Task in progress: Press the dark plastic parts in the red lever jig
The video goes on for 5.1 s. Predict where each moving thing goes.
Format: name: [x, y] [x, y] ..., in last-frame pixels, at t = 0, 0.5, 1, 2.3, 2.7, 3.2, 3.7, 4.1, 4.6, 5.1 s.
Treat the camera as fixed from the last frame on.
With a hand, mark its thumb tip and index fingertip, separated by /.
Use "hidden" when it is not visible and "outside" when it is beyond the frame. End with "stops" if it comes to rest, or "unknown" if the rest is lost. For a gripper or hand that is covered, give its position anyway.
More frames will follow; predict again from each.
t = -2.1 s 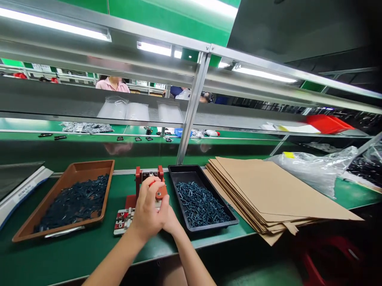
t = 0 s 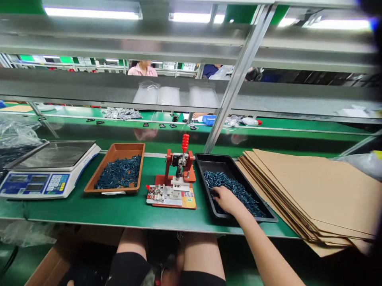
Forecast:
thin dark plastic pin: hidden [213, 186] [183, 197] [188, 194] [189, 193] [188, 194] hidden hidden hidden hidden
right hand: [215, 194]/[210, 190] [216, 189]/[212, 189] [190, 199]/[185, 199] [190, 195]/[187, 194] [193, 196]/[191, 199] [191, 195]/[188, 195] [186, 192]/[184, 192] [178, 192]/[174, 189] stops

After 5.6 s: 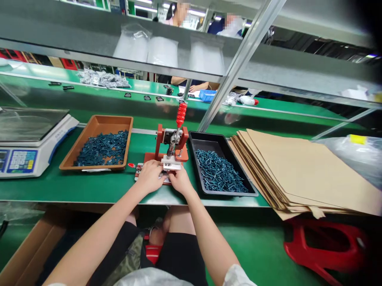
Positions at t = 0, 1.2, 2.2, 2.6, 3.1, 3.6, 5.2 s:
red ribbed press lever: [181, 114] [181, 114] [188, 146] [179, 109] [180, 115] stops
small red toggle clamp handle: [131, 165] hidden [157, 166] [148, 165] [144, 165] [134, 164] [135, 164]
right hand: [169, 170]/[164, 165] [172, 169]/[168, 164] [172, 170]/[167, 167] [172, 169]/[167, 167] [174, 169]/[171, 162] [170, 169]/[169, 162] [204, 170]/[199, 169]

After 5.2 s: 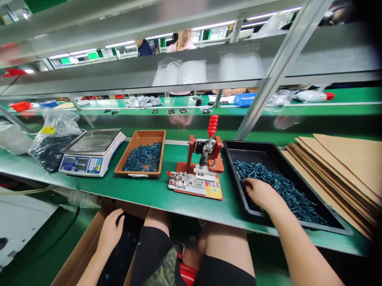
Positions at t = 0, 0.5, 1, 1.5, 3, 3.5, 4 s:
thin dark plastic pin: hidden hidden [228, 184] [212, 188] hidden hidden hidden
flat dark plastic piece: hidden hidden [149, 158] [180, 170] hidden hidden hidden
left hand: [122, 217]/[122, 214] [154, 171]/[151, 166] [149, 160]/[150, 159] [181, 171]/[180, 168] [197, 186]/[196, 179] [197, 185]/[196, 180] [197, 185]/[196, 183]

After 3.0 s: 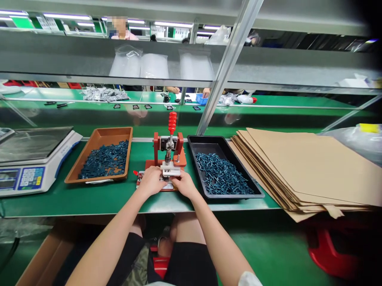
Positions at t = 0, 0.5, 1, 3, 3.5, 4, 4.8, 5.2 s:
red ribbed press lever: [173, 123] [173, 123] [173, 123] [182, 133] [183, 149] [183, 152] [174, 120] [175, 130]
small red toggle clamp handle: [135, 173] [135, 173] [135, 173] [135, 173] [135, 173] [135, 173] [143, 173] [147, 173]
left hand: [166, 182]/[165, 175] [165, 181]/[164, 177] [166, 182]/[165, 180] [192, 123]/[195, 118] [194, 145]/[193, 141] [192, 150]/[189, 142] [174, 119]/[173, 111] [150, 173]/[150, 170]
right hand: [170, 178]/[167, 174] [168, 179]/[165, 176] [170, 177]/[165, 173] [175, 177]/[174, 181] unknown

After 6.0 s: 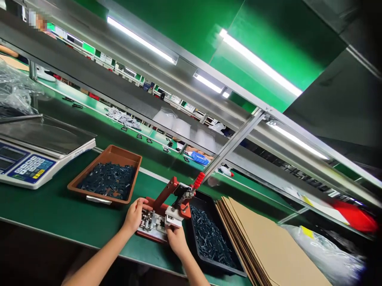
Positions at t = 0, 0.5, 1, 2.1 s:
small red toggle clamp handle: [145, 207] [137, 206] [138, 212] [138, 212]
left hand: [141, 196]/[147, 202] [145, 204]/[145, 202] outside outside
right hand: [165, 221]/[162, 218] [175, 229]/[173, 229] outside outside

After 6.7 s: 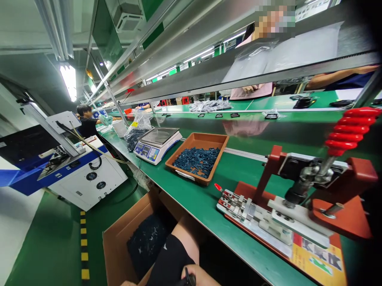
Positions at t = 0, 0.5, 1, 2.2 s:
smartphone: hidden hidden outside [137, 247]

